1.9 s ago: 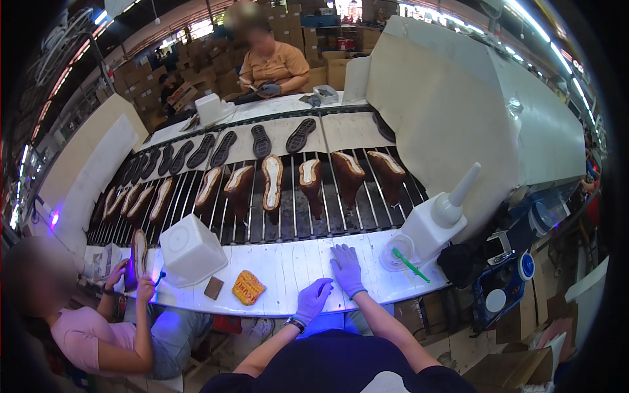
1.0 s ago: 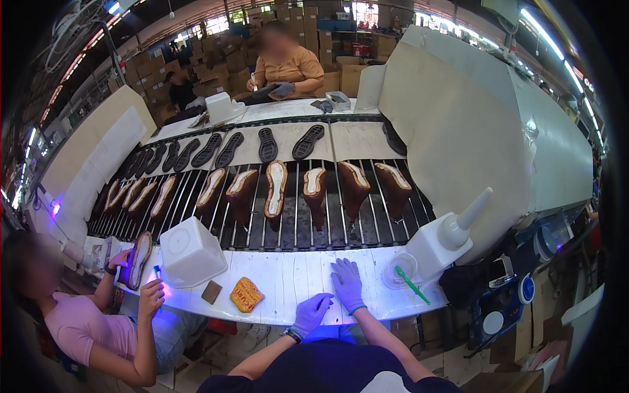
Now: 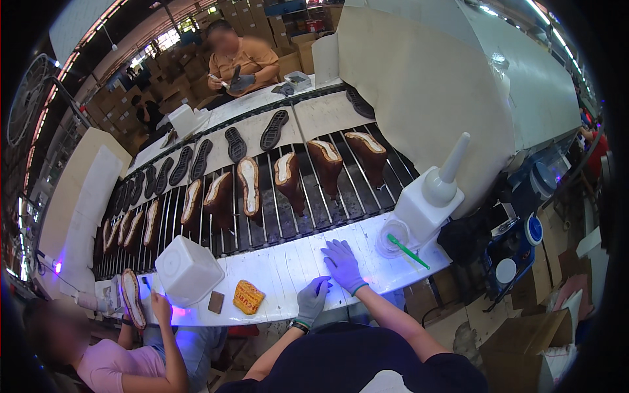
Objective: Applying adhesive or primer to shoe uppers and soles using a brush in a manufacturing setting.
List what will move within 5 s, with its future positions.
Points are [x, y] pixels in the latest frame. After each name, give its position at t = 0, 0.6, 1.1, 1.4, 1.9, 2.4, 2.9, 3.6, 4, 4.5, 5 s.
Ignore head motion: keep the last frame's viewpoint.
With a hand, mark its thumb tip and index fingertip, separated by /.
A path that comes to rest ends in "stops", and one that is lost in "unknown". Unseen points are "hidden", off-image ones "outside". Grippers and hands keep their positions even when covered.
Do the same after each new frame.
left hand: [325, 283]/[327, 278] [313, 278]/[315, 275] [312, 278]/[314, 274] [310, 279]/[313, 275] [311, 269]/[310, 261] [324, 264]/[325, 251] [335, 271]/[334, 264] stops
right hand: [327, 260]/[324, 251] [313, 257]/[311, 249] [314, 257]/[312, 253] [311, 259]/[310, 253] [316, 259]/[313, 251] [327, 260]/[322, 249] [328, 265]/[325, 245] [327, 267]/[321, 250] stops

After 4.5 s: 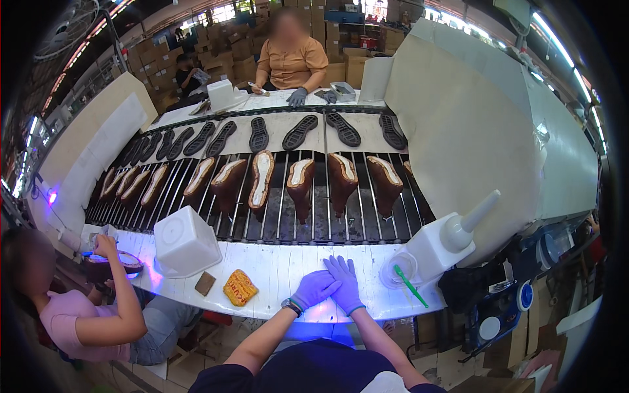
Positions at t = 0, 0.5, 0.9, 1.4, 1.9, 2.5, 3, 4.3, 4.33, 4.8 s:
green toothbrush: [410, 286] [410, 286] [410, 286] [410, 286] [410, 286] [410, 286] hidden [410, 274] [409, 275] [392, 288]
brown leather boot upper: [385, 183] [385, 183] [385, 183] [385, 183] [385, 183] [385, 183] [379, 182] [323, 304] [324, 303] [336, 308]
left hand: [339, 285]/[336, 282] [339, 284]/[336, 282] [339, 284]/[335, 283] [337, 254]/[341, 250] [349, 253]/[348, 243] [350, 251]/[351, 244] [348, 251]/[350, 245] [319, 294]/[332, 282] [311, 287]/[332, 279] [348, 303]/[335, 282]
right hand: [328, 278]/[327, 261] [328, 279]/[327, 263] [329, 278]/[327, 263] [358, 248]/[364, 230] [422, 166]/[420, 168] [434, 168]/[443, 169] [375, 184]/[395, 177] [412, 290]/[414, 283] [412, 290]/[414, 284] [392, 305]/[387, 300]

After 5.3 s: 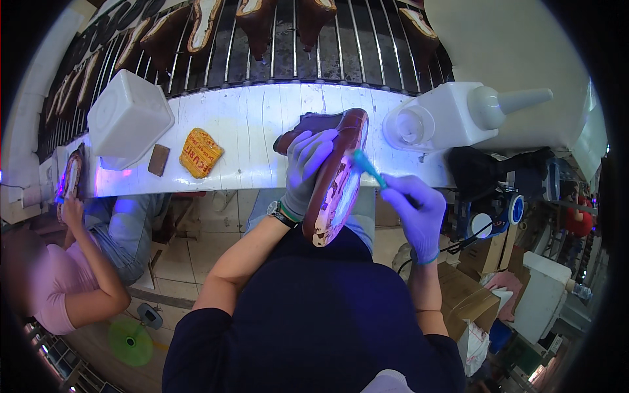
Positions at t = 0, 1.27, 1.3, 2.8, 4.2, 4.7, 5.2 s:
green toothbrush: [371, 170] [377, 216] [380, 205] [400, 63] [413, 138] [419, 136] [393, 124]
brown leather boot upper: [331, 175] [338, 180] [340, 178] [350, 116] [317, 133] [320, 149] [346, 156]
left hand: [340, 165]/[330, 142] [347, 183]/[355, 135] [348, 187]/[356, 135] [351, 151]/[361, 116] [286, 97]/[313, 92] [300, 108]/[324, 113] [343, 124]/[347, 105]
right hand: [383, 198]/[383, 181] [392, 221]/[391, 199] [392, 217]/[392, 195] [428, 92]/[425, 75] [419, 152]/[423, 150] [427, 155]/[419, 161] [411, 140]/[410, 127]

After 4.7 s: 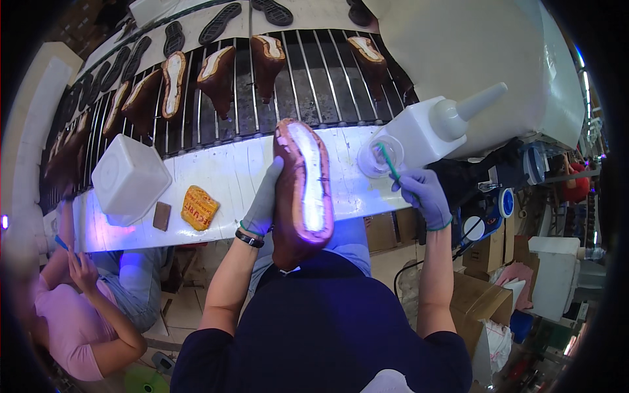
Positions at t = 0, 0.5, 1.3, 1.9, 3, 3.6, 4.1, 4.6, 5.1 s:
green toothbrush: [389, 163] [358, 161] [363, 170] [391, 159] [396, 174] stops
brown leather boot upper: [301, 194] [321, 194] [322, 197] [300, 175] [250, 187] [324, 172] [326, 77] [307, 69] [307, 69]
left hand: [279, 160]/[302, 159] [314, 170]/[318, 151] [322, 178]/[321, 154] [265, 142]/[294, 137] [257, 163]/[295, 155] [294, 158]/[304, 149] [274, 182]/[270, 163] [293, 207]/[293, 197] [303, 216]/[305, 210]
right hand: [399, 179]/[393, 186] [376, 172]/[374, 160] [392, 173]/[386, 163] [403, 184]/[394, 172] [334, 215]/[338, 180] [319, 209]/[325, 194] [314, 104]/[327, 97] [325, 91]/[328, 93] [416, 42]/[422, 52]

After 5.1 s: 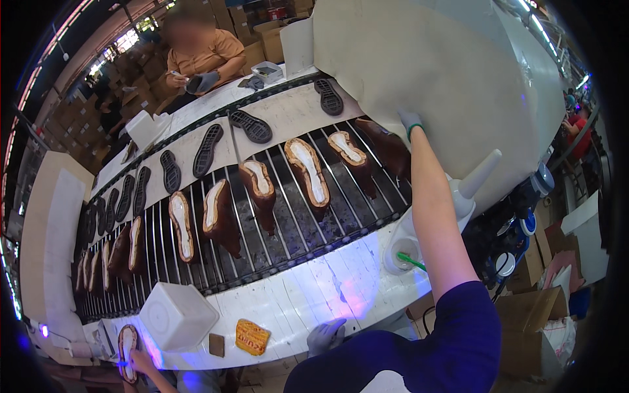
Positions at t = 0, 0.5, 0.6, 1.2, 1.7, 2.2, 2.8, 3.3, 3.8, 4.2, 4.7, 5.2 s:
green toothbrush: [413, 261] [413, 261] [413, 261] [413, 261] [410, 254] [405, 250] [412, 247] [387, 325] [387, 316] [375, 252] [378, 267] [388, 344]
brown leather boot upper: [387, 147] [376, 148] [367, 145] [369, 171] [321, 323] [321, 327] [339, 327] [361, 324] [362, 322] [363, 329] [362, 332] [356, 334]
left hand: [340, 327]/[341, 321] [339, 327]/[339, 322] [339, 324]/[339, 319] [342, 300]/[324, 282] [340, 311]/[320, 303] [342, 319]/[318, 306] [317, 324]/[336, 307] [356, 319]/[335, 308] [369, 313]/[348, 306] [374, 315]/[355, 319] [374, 314]/[349, 320] [368, 313]/[346, 309]
right hand: [386, 108]/[395, 115] [375, 149]/[389, 141] [367, 148]/[382, 138] [390, 146]/[392, 104] [418, 265]/[421, 256] [417, 260]/[420, 255] [422, 257]/[412, 254] [400, 330]/[393, 320] [400, 318]/[393, 310] [388, 265]/[386, 265] [393, 281]/[391, 282] [402, 341]/[392, 334]

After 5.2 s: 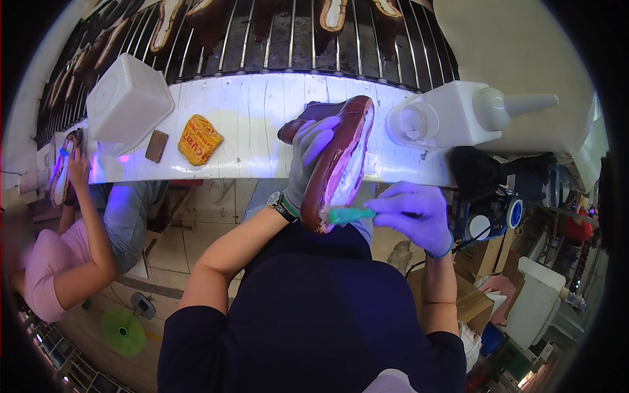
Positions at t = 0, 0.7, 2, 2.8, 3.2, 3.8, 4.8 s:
green toothbrush: [356, 213] [382, 168] [382, 109] [424, 139] [418, 137] [408, 152] [418, 71]
brown leather boot upper: [334, 162] [343, 164] [351, 111] [302, 122] [288, 133] [351, 143] [369, 146]
left hand: [349, 162]/[333, 132] [357, 167]/[353, 124] [339, 152]/[368, 104] [269, 104]/[298, 95] [262, 112]/[294, 106] [333, 99]/[347, 99] [374, 143]/[362, 89]
right hand: [377, 217]/[373, 198] [404, 189]/[404, 166] [424, 110]/[414, 92] [429, 153]/[432, 151] [425, 154]/[422, 151] [434, 170]/[430, 150] [447, 95]/[441, 77]

